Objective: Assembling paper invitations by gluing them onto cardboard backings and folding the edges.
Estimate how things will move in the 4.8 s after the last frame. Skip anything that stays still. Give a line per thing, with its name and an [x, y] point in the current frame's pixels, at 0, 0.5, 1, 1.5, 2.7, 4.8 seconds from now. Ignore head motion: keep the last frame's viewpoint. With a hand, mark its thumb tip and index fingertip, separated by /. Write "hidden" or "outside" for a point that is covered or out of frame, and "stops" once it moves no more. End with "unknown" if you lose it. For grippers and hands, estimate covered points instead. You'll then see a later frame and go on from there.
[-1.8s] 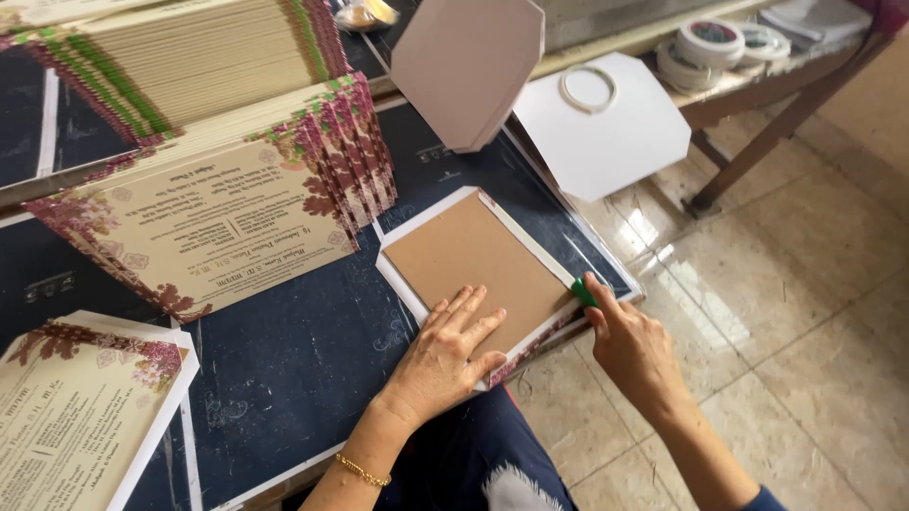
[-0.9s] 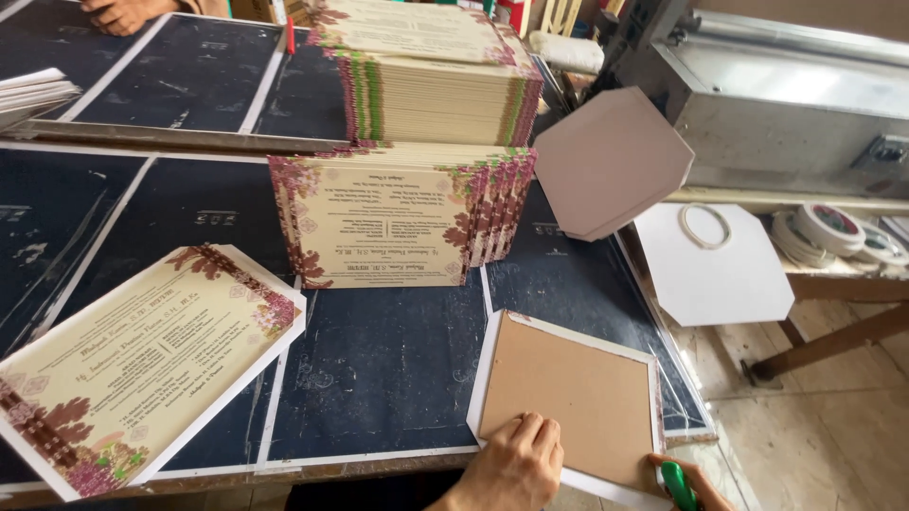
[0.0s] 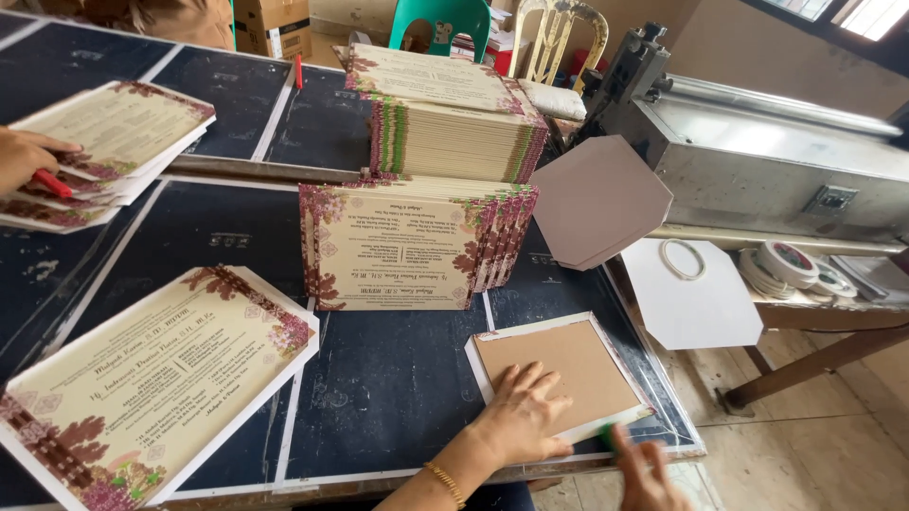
green plastic folding tool: [609, 436] [650, 411] [547, 482] [648, 494] [687, 482] [572, 433]
floral invitation with cardboard backing: [558, 380] [567, 380] [570, 387] [580, 409] [548, 398] [501, 417]
left hand: [571, 451]/[570, 399] [552, 442]/[555, 404] [508, 357]/[527, 351] [535, 463]/[543, 417] [574, 490]/[569, 452] outside
right hand: [643, 463]/[628, 419] [655, 439]/[644, 402] [536, 499]/[547, 451] [633, 506]/[641, 459] [667, 482]/[677, 462] [563, 446]/[554, 453]

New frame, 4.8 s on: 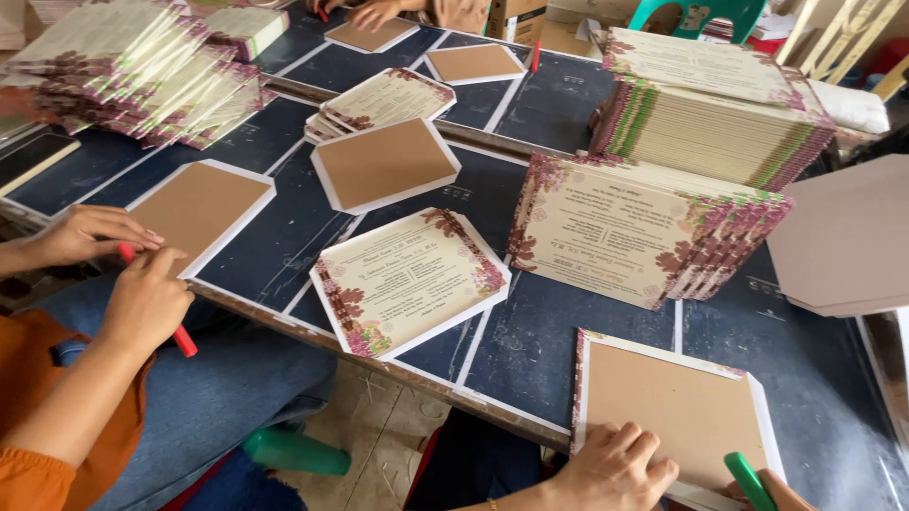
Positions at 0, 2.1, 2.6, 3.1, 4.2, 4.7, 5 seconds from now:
green plastic folding tool: [748, 481] [685, 473] [674, 474] [735, 510] [755, 442] [747, 431] [670, 418]
floral invitation with cardboard backing: [670, 423] [654, 401] [646, 402] [664, 406] [664, 377] stops
left hand: [184, 287]/[181, 293] [221, 260]/[220, 266] [663, 467]/[649, 452] [699, 478]/[690, 469] [694, 448]/[713, 395] [632, 397]/[675, 399] [609, 381]/[668, 391]
right hand: [732, 489]/[718, 492] [675, 479]/[683, 463] [681, 486]/[689, 482] outside/[747, 510] [762, 484]/[765, 435] [746, 481]/[754, 429] [693, 479]/[688, 416]

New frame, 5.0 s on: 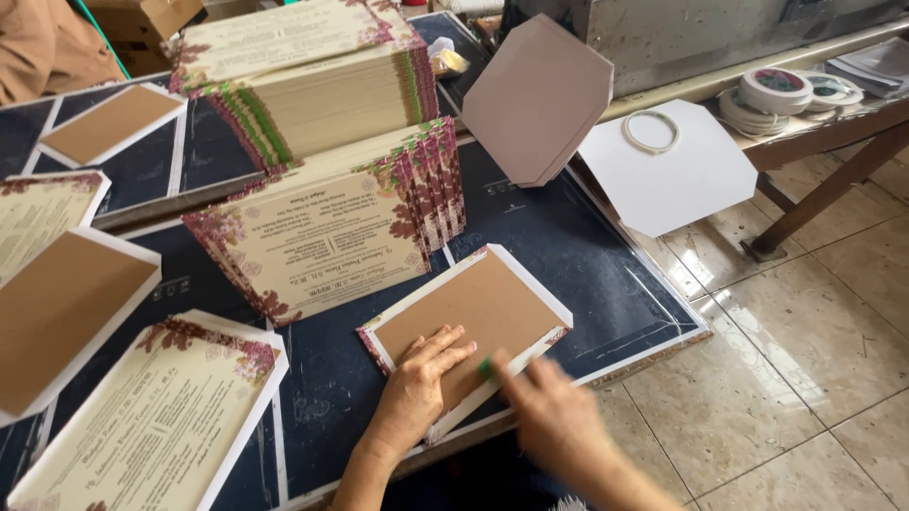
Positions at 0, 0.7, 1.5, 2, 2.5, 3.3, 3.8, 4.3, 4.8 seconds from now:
green plastic folding tool: [489, 368] [585, 326] [601, 316] [618, 406] [647, 407] [639, 397] [650, 366] [601, 418] [623, 356]
floral invitation with cardboard backing: [466, 335] [468, 339] [514, 361] [525, 350] [549, 351] [533, 338] [525, 328] stops
left hand: [426, 376]/[473, 346] [522, 341]/[503, 303] [539, 433]/[549, 424] [436, 396]/[458, 376] [490, 429]/[496, 405] [543, 421]/[542, 406] [539, 407]/[549, 391] [523, 398]/[553, 371] [526, 389]/[540, 361]
right hand: [534, 403]/[498, 357] [593, 343]/[588, 310] [595, 328]/[615, 327] [606, 412]/[602, 393] [645, 415]/[631, 383] [613, 401]/[618, 381] [619, 374]/[629, 376] [611, 452]/[568, 407] [626, 377]/[623, 353]

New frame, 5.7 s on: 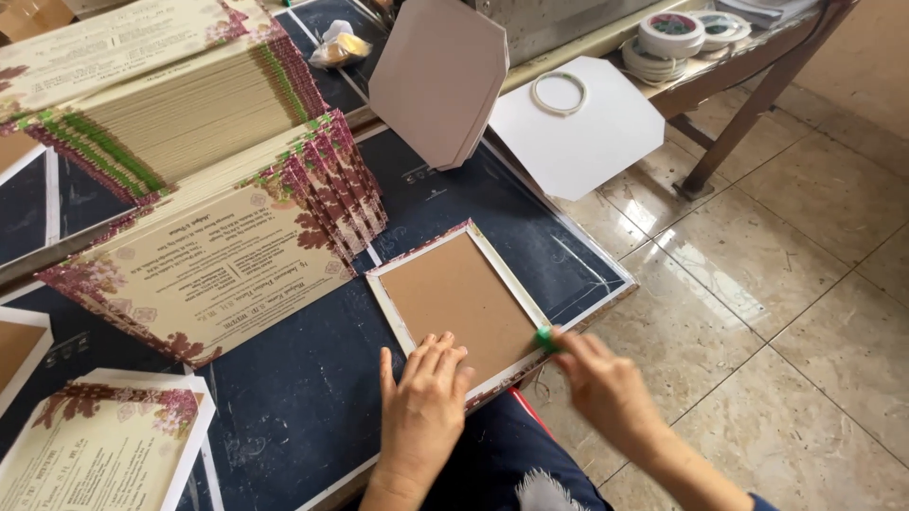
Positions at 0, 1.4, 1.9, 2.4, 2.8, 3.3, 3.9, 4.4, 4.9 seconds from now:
green plastic folding tool: [547, 339] [596, 304] [595, 304] [588, 300] [593, 297] [592, 293] [613, 354] [560, 361] [502, 361]
floral invitation with cardboard backing: [462, 312] [220, 306] [180, 295] [264, 239] stops
floral invitation with cardboard backing: outside outside outside outside outside outside [481, 348] [471, 301] [471, 306]
bundle of finished floral invitations: [230, 238] [230, 238] [234, 231] [260, 202] [255, 215] stops
left hand: [472, 371]/[468, 351] [157, 348]/[152, 342] [167, 336]/[86, 346] [248, 271]/[169, 279] [42, 490]/outside outside [497, 417]/[485, 414] [507, 352]/[500, 311] [487, 355]/[493, 324]
right hand: [557, 357]/[547, 336] [601, 315]/[599, 299] [600, 312]/[598, 295] [592, 311]/[593, 294] [599, 310]/[599, 287] [602, 310]/[597, 289] [615, 358]/[601, 333] [578, 381]/[560, 340] [562, 392]/[517, 341]

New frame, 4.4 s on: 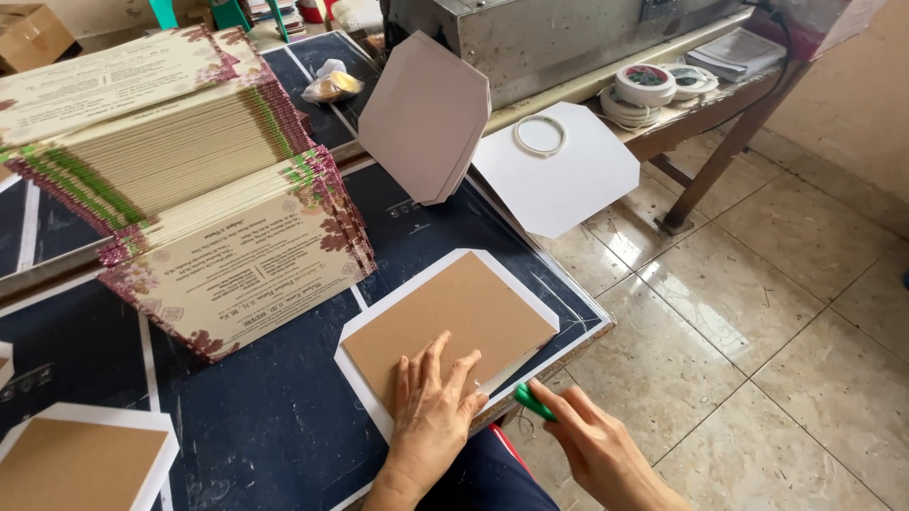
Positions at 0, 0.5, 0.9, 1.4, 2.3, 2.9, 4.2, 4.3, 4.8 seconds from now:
green plastic folding tool: [534, 403] [477, 401] [442, 421] [388, 458] [587, 363] [558, 331] [615, 400] [615, 396] [577, 412]
floral invitation with cardboard backing: [447, 338] [441, 348] [434, 352] [429, 358] [457, 342] [446, 334] [479, 370] [481, 366] [464, 349]
left hand: [481, 392]/[476, 349] [460, 395]/[468, 363] [425, 429]/[424, 389] [398, 358]/[405, 349] [511, 429]/[487, 399] [490, 419]/[480, 358] [477, 433]/[477, 402] [489, 438]/[475, 411] [514, 406]/[480, 377]
right hand: [552, 424]/[534, 381] [537, 435]/[491, 380] [496, 448]/[456, 397] [422, 484]/[395, 438] [555, 368]/[556, 360] [573, 368]/[557, 326] [591, 418]/[594, 397] [587, 408]/[599, 409] [574, 423]/[573, 394]

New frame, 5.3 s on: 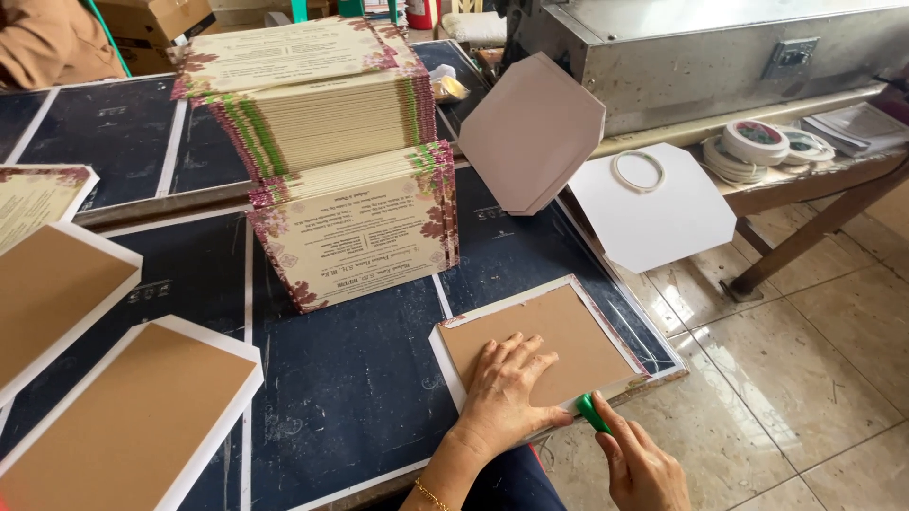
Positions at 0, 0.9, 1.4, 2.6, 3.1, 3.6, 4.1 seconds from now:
green plastic folding tool: [594, 414] [540, 424] [496, 434] [621, 436] [637, 418] [642, 375] [589, 377]
floral invitation with cardboard backing: [537, 355] [539, 360] [536, 361] [533, 368] [529, 360] [520, 349] [519, 338]
left hand: [574, 416]/[556, 355] [520, 428]/[524, 385] [489, 401]/[519, 383] [474, 441]/[481, 393] [527, 458]/[511, 430] [520, 423]/[517, 394] [511, 410]/[526, 381]
right hand: [602, 437]/[599, 396] [577, 450]/[553, 401] [536, 469]/[507, 410] [621, 452]/[592, 409] [597, 438]/[603, 400] [617, 387]/[650, 366] [601, 425]/[591, 379]

